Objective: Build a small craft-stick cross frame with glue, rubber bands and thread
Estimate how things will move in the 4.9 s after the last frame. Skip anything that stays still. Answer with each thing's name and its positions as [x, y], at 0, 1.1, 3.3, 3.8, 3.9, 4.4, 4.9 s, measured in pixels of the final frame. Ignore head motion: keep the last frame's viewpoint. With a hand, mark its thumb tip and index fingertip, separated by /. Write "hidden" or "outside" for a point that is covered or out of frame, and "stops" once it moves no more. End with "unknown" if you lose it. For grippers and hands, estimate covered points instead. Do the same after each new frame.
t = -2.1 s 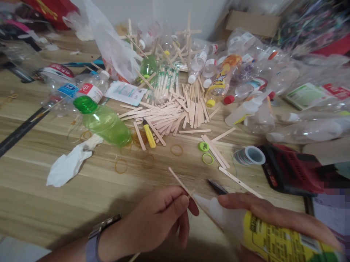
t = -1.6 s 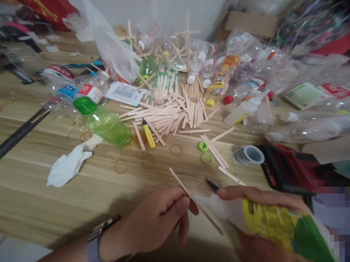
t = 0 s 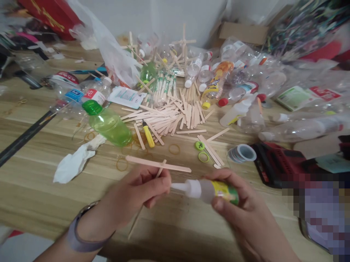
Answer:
glue bottle with yellow-green label: [211, 191] [189, 238] hidden hidden hidden [199, 247] [231, 217]
wooden skewer with craft-stick crosspiece: [161, 166] [165, 156] hidden hidden hidden [190, 154] [190, 169]
left hand: [173, 179]/[163, 193] [183, 166]/[183, 172] [80, 143]/[88, 139] [87, 139]/[93, 141] [76, 138]/[87, 138] [188, 180]/[198, 183] [177, 176]/[185, 178]
right hand: [205, 198]/[205, 180] outside/[165, 243] unknown

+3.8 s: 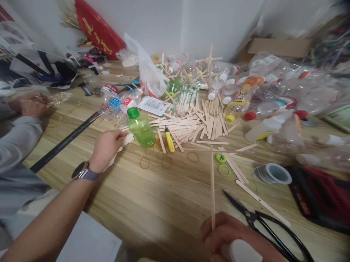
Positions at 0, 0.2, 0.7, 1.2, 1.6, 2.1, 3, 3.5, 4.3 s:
glue bottle with yellow-green label: hidden hidden [219, 248] [255, 223] [288, 203] [308, 196] [288, 207] [279, 206] [278, 211]
wooden skewer with craft-stick crosspiece: hidden hidden [214, 160] [213, 174] [211, 192] [206, 198] [217, 213] stops
left hand: [123, 137]/[126, 139] [118, 135]/[123, 136] [212, 181]/[220, 188] [201, 177]/[207, 182] [207, 188]/[210, 200] [203, 189]/[201, 204] [223, 207]/[214, 230] [218, 207]/[213, 229] [220, 202]/[214, 229]

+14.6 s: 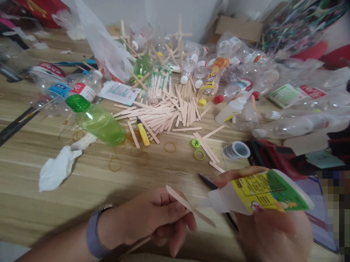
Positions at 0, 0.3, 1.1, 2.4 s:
glue bottle with yellow-green label: [257, 193] [257, 194] [258, 194] [266, 198]
left hand: [193, 201]/[192, 232] [192, 200]/[186, 221] [194, 207]/[184, 222] [194, 208]/[188, 221]
right hand: [251, 200]/[243, 178] [260, 201]/[242, 175] [263, 203]/[239, 176] [273, 212]/[243, 181]

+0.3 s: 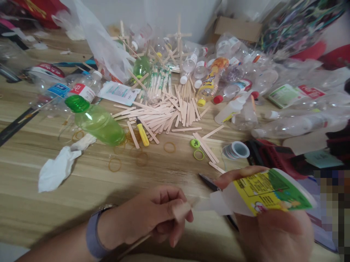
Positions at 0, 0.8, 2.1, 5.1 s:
wooden skewer with craft-stick crosspiece: [186, 208] [192, 211] [193, 213] [211, 258]
left hand: [193, 201]/[187, 222] [195, 208]/[185, 223] [195, 209]/[189, 222] [204, 253]/outside
right hand: [262, 202]/[243, 175] [264, 203]/[240, 177] [274, 212]/[244, 182] unknown

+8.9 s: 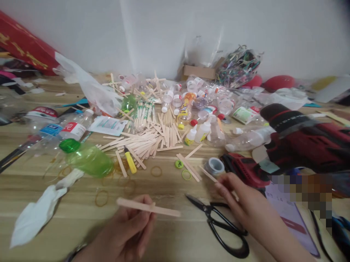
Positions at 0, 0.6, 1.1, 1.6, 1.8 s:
wooden skewer with craft-stick crosspiece: [150, 208] [164, 232] [167, 231] [168, 234] [167, 234]
flat craft stick with a center hole: [218, 183] [161, 222] [164, 220] stops
left hand: [151, 207]/[150, 221] [160, 224]/[164, 241] [162, 222]/[167, 241] [164, 224]/[169, 246] [165, 225]/[171, 252]
right hand: [216, 185]/[218, 190] [168, 211]/[176, 231] [170, 213]/[176, 235] [168, 215]/[174, 237] [169, 217]/[174, 242]

